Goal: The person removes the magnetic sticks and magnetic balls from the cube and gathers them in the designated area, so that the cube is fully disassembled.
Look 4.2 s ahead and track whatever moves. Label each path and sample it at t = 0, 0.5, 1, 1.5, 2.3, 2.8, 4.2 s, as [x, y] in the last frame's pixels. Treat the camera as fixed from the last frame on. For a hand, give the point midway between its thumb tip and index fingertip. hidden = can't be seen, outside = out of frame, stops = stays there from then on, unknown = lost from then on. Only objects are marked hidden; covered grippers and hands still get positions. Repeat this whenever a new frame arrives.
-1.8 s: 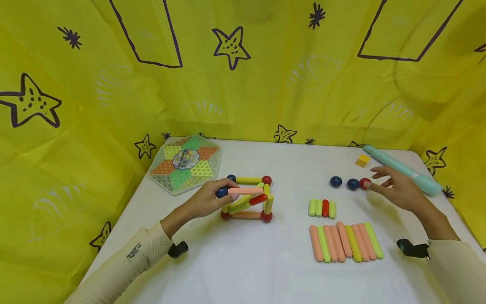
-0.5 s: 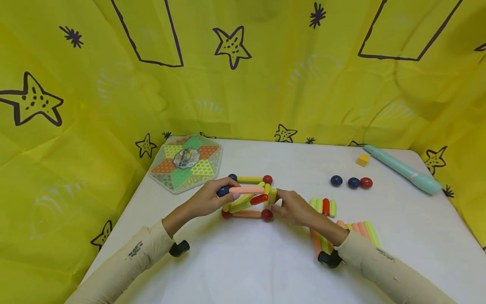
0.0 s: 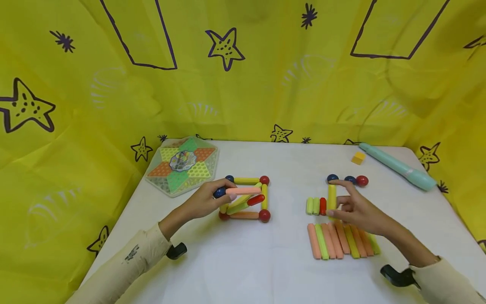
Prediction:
long yellow magnetic stick: [332, 198] [382, 229] [378, 237] [370, 237] stops
long pink magnetic stick: [243, 191] [243, 191] [243, 191] [243, 191] [242, 190] [233, 188] [395, 232]
left hand: [239, 194] [239, 194] [239, 195] [238, 195] [229, 194] stops
right hand: [333, 199] [382, 223] [379, 223] [310, 197] [250, 194] [232, 195] [386, 222]

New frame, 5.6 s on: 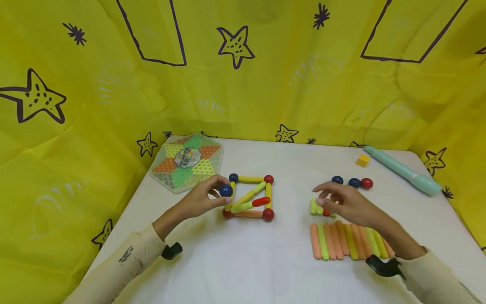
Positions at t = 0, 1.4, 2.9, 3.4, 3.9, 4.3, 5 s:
short red magnetic stick: [261, 202] [271, 192] [339, 209] stops
right hand: [319, 200] [270, 198] [341, 212] stops

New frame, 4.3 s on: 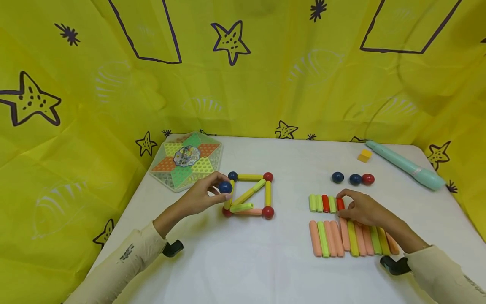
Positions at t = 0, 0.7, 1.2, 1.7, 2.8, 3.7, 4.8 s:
long light green magnetic stick: [242, 207] [242, 207] [242, 207] [242, 207] [236, 202] [234, 205] [401, 226]
right hand: [340, 208] [341, 208] [341, 203] [279, 200] [237, 208] [240, 213] [393, 217]

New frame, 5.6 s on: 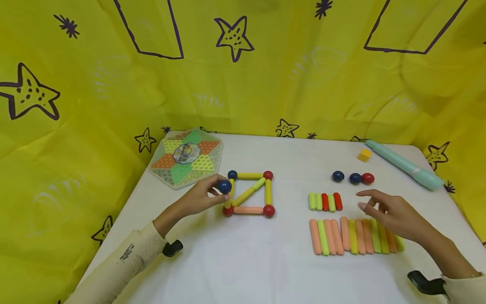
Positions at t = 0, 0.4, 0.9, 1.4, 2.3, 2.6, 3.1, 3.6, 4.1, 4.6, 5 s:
dark blue magnetic ball: [224, 187] [226, 185] [225, 186] [268, 165] [326, 172] stops
long yellow magnetic stick: [228, 201] [227, 199] [227, 200] [228, 199] [229, 198] [228, 198] [228, 198] [225, 199] [260, 186] [396, 214] [410, 231]
left hand: [233, 194] [234, 207] [235, 209] stops
right hand: [362, 203] [270, 191] [225, 191] [270, 168] [327, 174] [326, 169] [258, 186] [227, 203] [262, 185] [390, 203] [404, 219]

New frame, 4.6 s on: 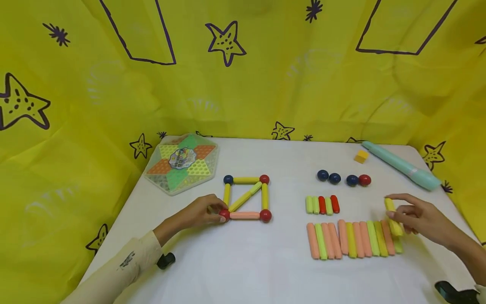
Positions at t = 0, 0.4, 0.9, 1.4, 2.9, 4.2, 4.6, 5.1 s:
long yellow magnetic stick: [393, 217] [409, 233] [403, 237] stops
red magnetic ball: [265, 216] [265, 216] [265, 216] [265, 216] [263, 214] [372, 173] [384, 181] [378, 179]
right hand: [388, 205] [402, 220] [402, 222] [380, 216] [262, 218] [372, 174] [386, 182] [380, 181]

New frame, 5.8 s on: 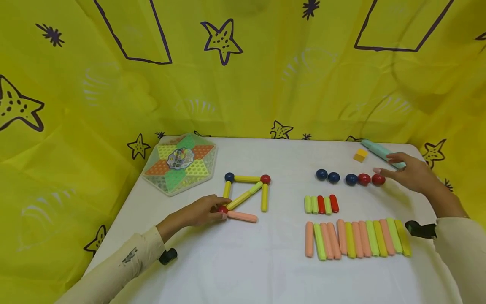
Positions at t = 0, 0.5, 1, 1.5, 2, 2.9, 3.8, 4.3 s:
long yellow magnetic stick: [265, 198] [265, 198] [265, 198] [280, 193] [286, 183] [420, 228] [410, 234] [411, 235]
right hand: [385, 164] [289, 168] [269, 186] [272, 181] [281, 174] [415, 216] [417, 221] [396, 204]

